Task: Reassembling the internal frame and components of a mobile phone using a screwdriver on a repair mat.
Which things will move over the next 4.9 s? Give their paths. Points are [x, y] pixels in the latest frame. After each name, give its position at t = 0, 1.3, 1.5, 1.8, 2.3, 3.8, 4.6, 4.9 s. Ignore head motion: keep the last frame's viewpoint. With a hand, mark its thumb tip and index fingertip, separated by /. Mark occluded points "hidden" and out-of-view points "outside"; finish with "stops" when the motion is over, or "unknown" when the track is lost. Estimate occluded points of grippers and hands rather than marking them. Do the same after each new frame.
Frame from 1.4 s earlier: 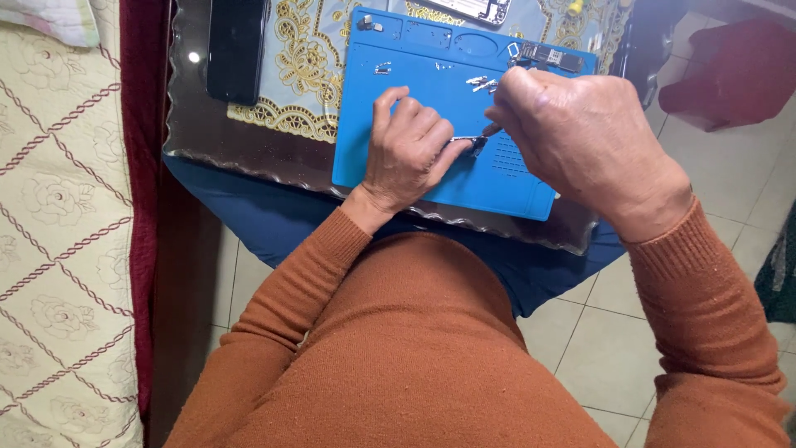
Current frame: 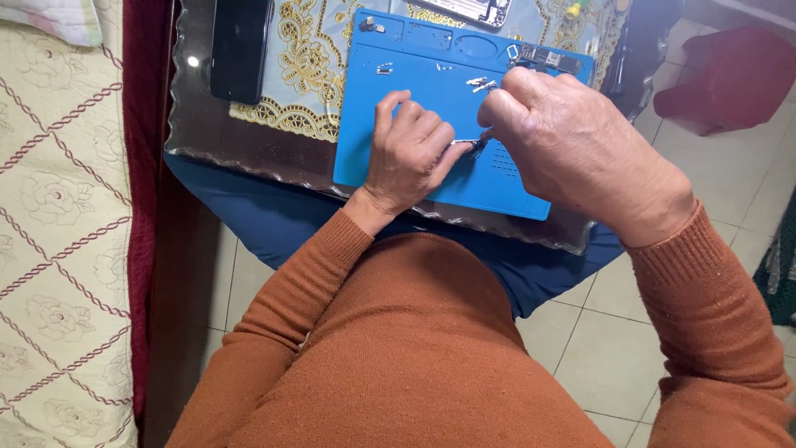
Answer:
white phone screen assembly: [456, 144] [455, 144] [456, 144] [455, 145] [456, 145] [437, 134] [435, 133] [448, 128]
copper-colored precision screwdriver: [489, 133] [490, 136] [488, 138] [490, 134] [502, 130] [544, 141] [497, 169] [495, 168]
left hand: [472, 136]/[439, 146] [473, 137]/[440, 146] [472, 138]/[440, 146] [472, 139]/[441, 148] [471, 138]/[439, 149] [439, 108]/[438, 111] [435, 104]/[436, 107] [454, 107]/[453, 109]
right hand: [521, 119]/[497, 121] [500, 119]/[531, 107] [492, 124]/[540, 120] [502, 112]/[540, 114] [513, 127]/[528, 115] [550, 134]/[550, 147] [482, 197]/[487, 178] [508, 168]/[511, 152]

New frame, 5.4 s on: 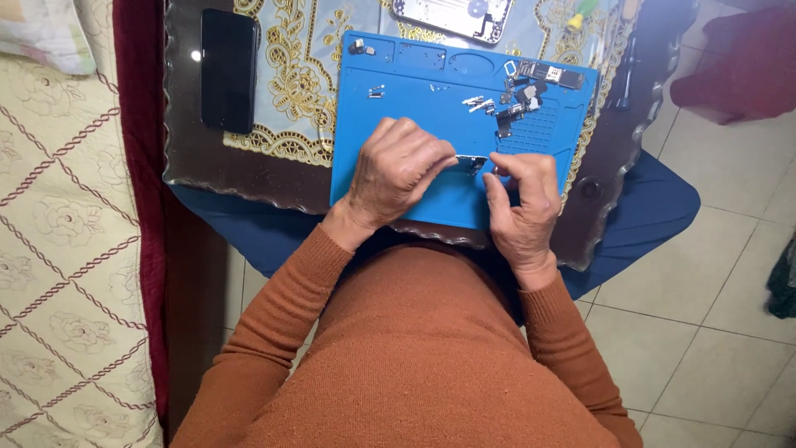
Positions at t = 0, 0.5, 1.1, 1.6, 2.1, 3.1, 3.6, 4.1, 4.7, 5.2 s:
white phone screen assembly: [455, 162] [436, 168] [438, 165] [438, 169] [437, 170] [438, 171] [437, 171] [437, 169] [441, 127] [436, 127]
copper-colored precision screwdriver: [495, 192] [495, 192] [564, 192] [527, 193] [523, 194] [501, 190] [496, 184] [489, 182] [527, 179] [527, 185]
left hand: [458, 156]/[453, 155] [426, 164]/[424, 162] [428, 163]/[423, 158] [429, 162]/[427, 164] [428, 164]/[426, 165] [428, 165]/[423, 167] [427, 165]/[423, 166] [426, 165]/[421, 164] [406, 144]/[403, 122] [421, 162]/[407, 112]
right hand: [487, 170]/[492, 153] [490, 197]/[513, 183] [568, 189]/[570, 184] [523, 191]/[527, 188] [521, 191]/[522, 187] [492, 185]/[516, 187] [500, 168]/[542, 188] [493, 167]/[551, 187] [503, 199]/[512, 176] [475, 145]/[476, 134]

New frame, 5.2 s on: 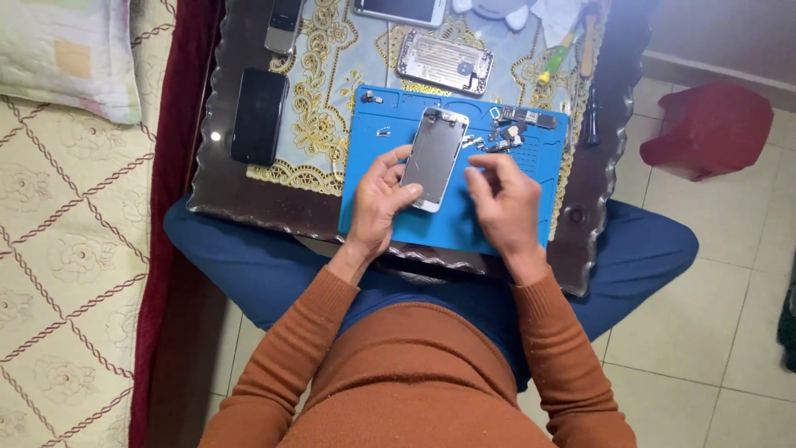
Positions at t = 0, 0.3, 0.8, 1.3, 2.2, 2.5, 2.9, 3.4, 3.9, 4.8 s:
white phone screen assembly: [434, 159] [426, 185] [427, 185] [429, 187] [409, 183] [419, 186] [432, 191] [431, 202] [438, 187] [443, 187]
left hand: [422, 187]/[409, 148] [424, 176]/[420, 156] [415, 161]/[420, 156] [418, 162]/[425, 154] [403, 163]/[418, 162] [402, 160]/[414, 153] [415, 166]/[422, 156] [426, 169]/[425, 162] [412, 173]/[422, 147] [436, 173]/[433, 180]
right hand: [469, 170]/[469, 161] [447, 174]/[448, 183] [453, 179]/[451, 190] [447, 184]/[450, 198] [472, 203]/[470, 214] [477, 199]/[474, 202] [454, 186]/[452, 197] [450, 201]/[452, 211] [462, 186]/[455, 199] [457, 182]/[450, 200]

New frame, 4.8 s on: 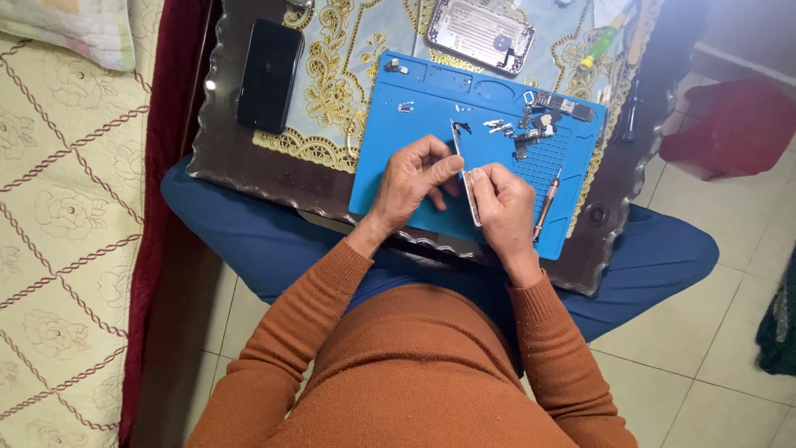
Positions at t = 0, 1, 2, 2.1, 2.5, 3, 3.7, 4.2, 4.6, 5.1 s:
white phone screen assembly: [465, 174] [479, 175] [470, 182] [469, 181] [469, 190] [468, 192] [463, 189] [453, 170] [446, 160] [440, 155]
left hand: [462, 160]/[456, 167] [484, 165]/[467, 160] [483, 175]/[465, 124] [482, 179]/[464, 125] [485, 194]/[470, 133] [474, 194]/[464, 132] [465, 182]/[456, 130] [453, 159]/[435, 114] [445, 148]/[421, 105] [436, 146]/[409, 108]
right hand: [481, 170]/[471, 189] [487, 170]/[478, 193] [474, 174]/[470, 191] [475, 174]/[470, 191] [475, 175]/[467, 188] [473, 175]/[468, 189] [473, 178]/[468, 198] [475, 178]/[466, 187] [472, 179]/[467, 185] [487, 187]/[478, 183]

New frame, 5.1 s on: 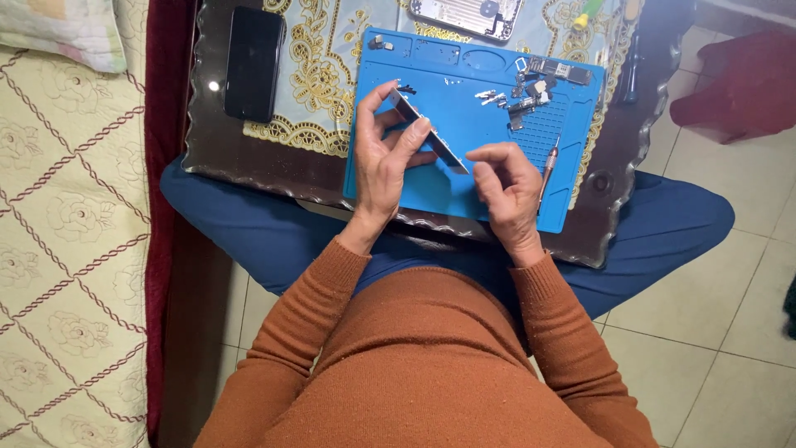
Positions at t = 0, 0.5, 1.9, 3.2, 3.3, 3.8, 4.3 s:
white phone screen assembly: [429, 132] [433, 137] [434, 158] [444, 159] [443, 154] [448, 151] [438, 143]
left hand: [423, 123]/[395, 86] [431, 125]/[393, 89] [423, 138]/[436, 116] [429, 162]/[426, 133] [427, 156]/[423, 128] [437, 155]/[431, 142] [422, 155]/[420, 138]
right hand: [479, 162]/[471, 159] [467, 164]/[469, 155] [475, 160]/[471, 157] [484, 148]/[493, 120] [478, 152]/[487, 123] [467, 164]/[482, 126] [478, 153]/[483, 128]

